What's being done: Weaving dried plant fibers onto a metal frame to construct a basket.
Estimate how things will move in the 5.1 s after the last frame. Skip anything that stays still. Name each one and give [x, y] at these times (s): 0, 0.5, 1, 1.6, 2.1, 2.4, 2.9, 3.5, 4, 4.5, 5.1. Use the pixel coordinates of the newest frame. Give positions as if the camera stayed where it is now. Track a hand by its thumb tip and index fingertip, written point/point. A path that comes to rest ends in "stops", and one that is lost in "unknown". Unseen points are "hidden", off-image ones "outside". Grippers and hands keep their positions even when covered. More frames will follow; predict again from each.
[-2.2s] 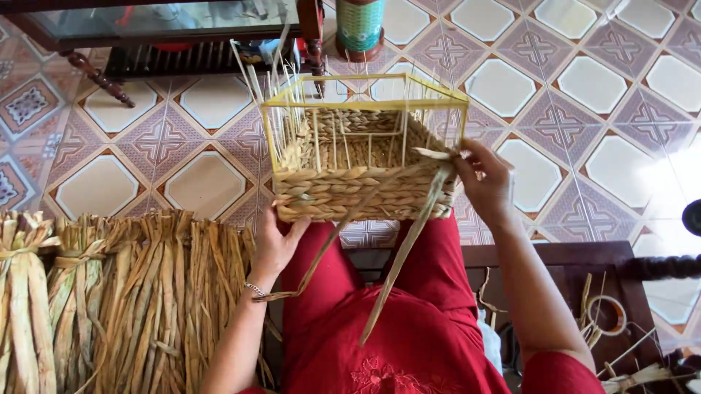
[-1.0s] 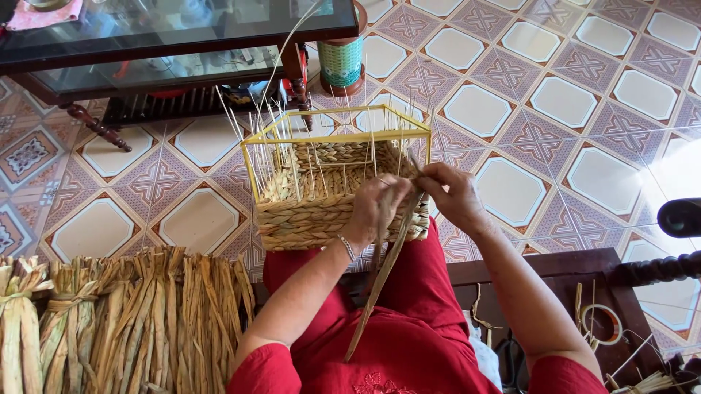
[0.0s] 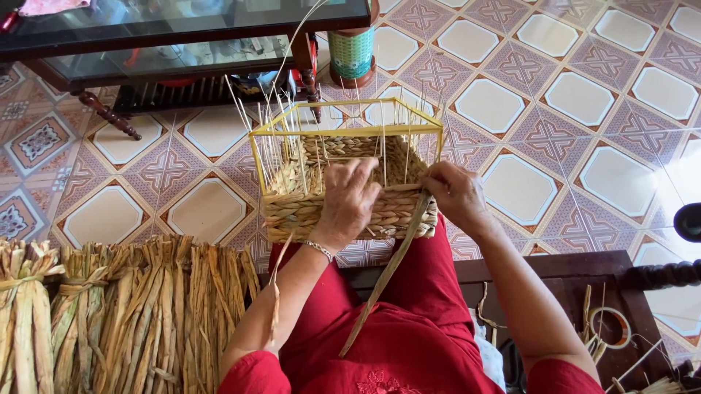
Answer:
greenish dried fiber strand: [392, 266] [392, 266] [394, 262] [390, 267] [391, 268] [387, 265] [315, 155] [371, 178] [345, 239] [312, 194] [337, 202]
thin brown dried fiber strand: [280, 257] [287, 235] [293, 241] [299, 231] [305, 222] [307, 226] [299, 217] hidden hidden hidden [302, 172]
left hand: [374, 182]/[373, 185] [209, 232]/[206, 231] [203, 281]/[200, 281] [366, 204]/[359, 199] [414, 186]/[412, 178] [413, 202]/[413, 178] [390, 179]/[390, 162] [398, 200]/[399, 196] [347, 207]/[346, 206] [351, 207]/[353, 199] [372, 191]/[372, 180]
right hand: [425, 178]/[427, 175] [428, 175]/[426, 167] [428, 176]/[428, 166] [426, 182]/[429, 173] [429, 191]/[432, 186] [422, 170]/[426, 158] [412, 184]/[405, 176] [405, 178]/[402, 172] [400, 175]/[402, 180] [401, 182]/[390, 171] [395, 181]/[396, 176]

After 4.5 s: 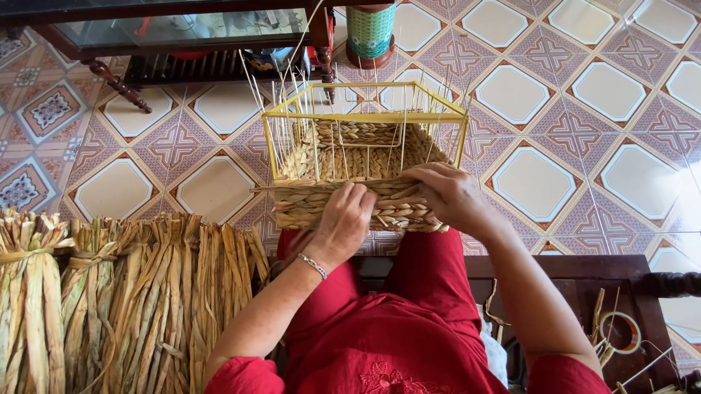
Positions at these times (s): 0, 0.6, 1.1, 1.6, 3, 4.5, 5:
greenish dried fiber strand: [329, 188] [354, 197] [349, 200] [376, 178] [331, 158] [329, 184] [328, 183]
thin brown dried fiber strand: hidden [320, 164] [316, 199] hidden hidden [343, 250] [349, 249]
left hand: [367, 203]/[370, 195] [391, 188]/[391, 177] [371, 176]/[389, 181] [363, 191]/[360, 165] [348, 169]/[354, 158] [235, 207]/[216, 197] [219, 270]/[212, 271]
right hand: [422, 181]/[411, 169] [416, 179]/[417, 174] [413, 179]/[412, 172] [405, 192]/[402, 179] [402, 182]/[397, 174] [387, 176]/[389, 171] [391, 175]/[391, 170]

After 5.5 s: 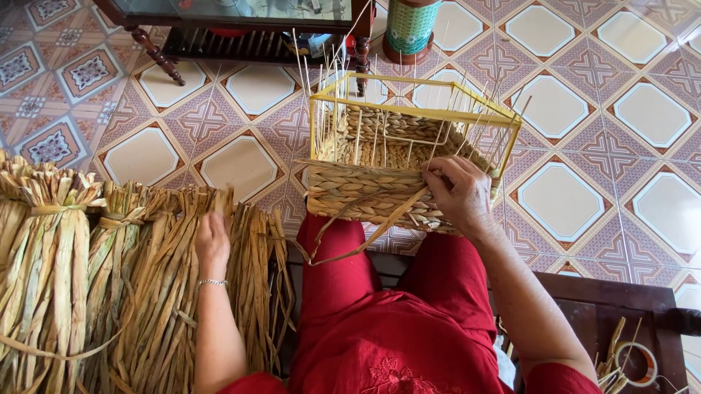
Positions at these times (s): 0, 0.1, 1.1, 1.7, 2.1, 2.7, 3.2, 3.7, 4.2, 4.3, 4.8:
greenish dried fiber strand: [361, 169] [362, 170] [329, 166] [335, 172] [348, 176] [345, 178] hidden hidden hidden hidden hidden
thin brown dried fiber strand: [372, 238] [373, 240] [377, 234] [382, 216] [385, 205] [366, 112] [398, 156] [368, 184] [395, 175] [396, 190] [461, 170]
long tan dried fiber strand: [222, 208] [223, 197] [301, 225] [325, 212] [322, 201] [327, 215] [315, 225] [305, 235] [302, 235] [303, 235] [320, 232]
left hand: [217, 215]/[220, 216] [221, 202]/[221, 201] [401, 184]/[398, 177] [409, 199]/[402, 185] [363, 211]/[359, 209] [413, 213]/[417, 206] [404, 169]/[414, 160] [400, 166]/[395, 161] [382, 175]/[392, 158] [384, 178]/[396, 161] [394, 177]/[391, 174]
right hand: [424, 176]/[427, 167] [427, 175]/[429, 167] [429, 192]/[433, 189] [427, 173]/[432, 166] [421, 173]/[410, 166] [414, 169]/[419, 161] [412, 181]/[414, 169] [407, 180]/[417, 167] [432, 162]/[433, 150] [415, 175]/[416, 153] [435, 169]/[454, 149]

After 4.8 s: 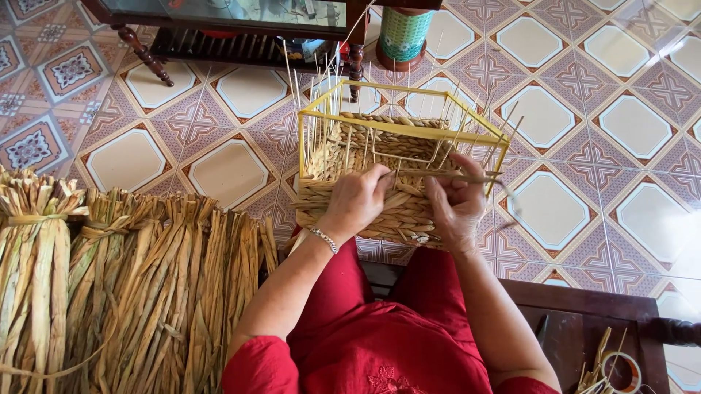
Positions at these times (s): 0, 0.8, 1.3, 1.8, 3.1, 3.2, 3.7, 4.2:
woven basket with yellow metal frame: [396, 173] [402, 172] [404, 170] [407, 166] [425, 169] [426, 170] [422, 170] [430, 170]
long tan dried fiber strand: [316, 237] [349, 232] [349, 232] [349, 232] [259, 206] [301, 192] [337, 200] [370, 198]
left hand: [391, 182]/[388, 179] [325, 188]/[324, 186] [299, 170]/[311, 183] [272, 157]/[305, 172] [351, 169]/[367, 156] [399, 200]/[405, 193] [388, 187]/[380, 182] [369, 205]/[360, 182]
right hand: [434, 176]/[453, 156] [491, 169]/[490, 158] [513, 185]/[506, 169] [494, 179]/[490, 174] [420, 187]/[417, 180] [421, 184]/[420, 177] [423, 181]/[422, 173] [408, 190]/[407, 182]

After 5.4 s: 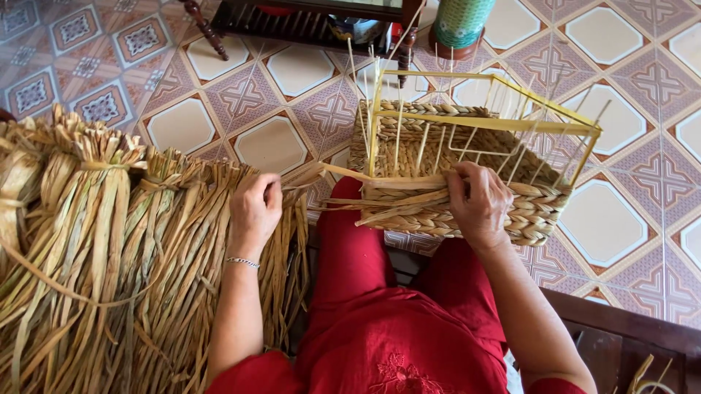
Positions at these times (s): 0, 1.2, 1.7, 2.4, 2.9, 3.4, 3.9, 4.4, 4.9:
long tan dried fiber strand: [378, 181] [350, 184] [307, 209] [344, 181] [343, 184] [382, 148] [387, 167] [384, 234] [367, 234]
bent tan dried fiber strip: hidden hidden [97, 330] [125, 273] [178, 243] stops
left hand: [279, 184]/[277, 178] [258, 177]/[258, 180] [47, 295]/[36, 303] [268, 248]/[254, 218] [390, 203]/[389, 198] [420, 187]/[423, 180] [422, 191]/[426, 190] [381, 188]/[381, 181] [286, 202]/[281, 216]
right hand: [450, 171]/[460, 167] [450, 172]/[451, 173] [451, 167]/[453, 167] [448, 172]/[441, 168] [458, 190]/[447, 165] [445, 183]/[446, 175] [440, 180]/[440, 169] [430, 182]/[434, 181] [434, 181]/[434, 173]

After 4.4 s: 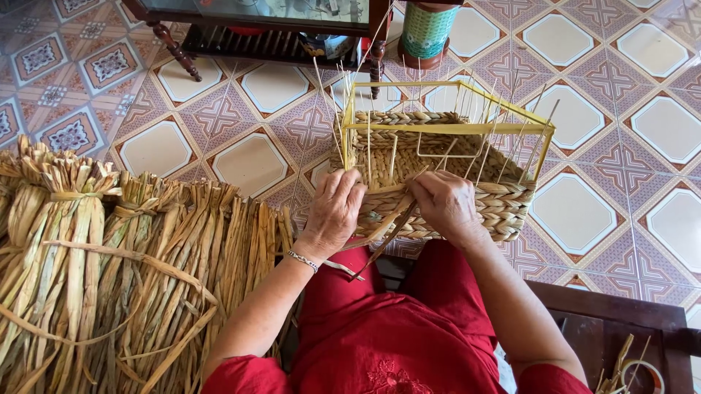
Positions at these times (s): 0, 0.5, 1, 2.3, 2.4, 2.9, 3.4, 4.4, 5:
long tan dried fiber strand: [367, 239] [350, 240] [349, 242] [361, 239] [361, 238] [353, 230] [359, 237] hidden [307, 255]
bent tan dried fiber strip: [159, 265] [159, 265] [159, 265] [179, 256] [175, 242] [162, 260] hidden hidden hidden
golden dried fiber strand: hidden hidden hidden hidden hidden hidden [259, 229] [300, 196] [316, 190]
left hand: [361, 194]/[361, 187] [269, 214]/[264, 228] [229, 238]/[227, 244] [204, 234]/[203, 229] [200, 223]/[201, 222] [143, 285]/[140, 278] [267, 225]/[262, 222] [406, 191]/[401, 184] [406, 222]/[391, 207]
right hand: [408, 185]/[412, 184] [411, 184]/[410, 176] [411, 186]/[411, 179] [425, 181]/[424, 176] [425, 181]/[424, 177] [424, 178]/[422, 174] [424, 178]/[424, 174] [420, 199]/[423, 194] [417, 174]/[422, 160]

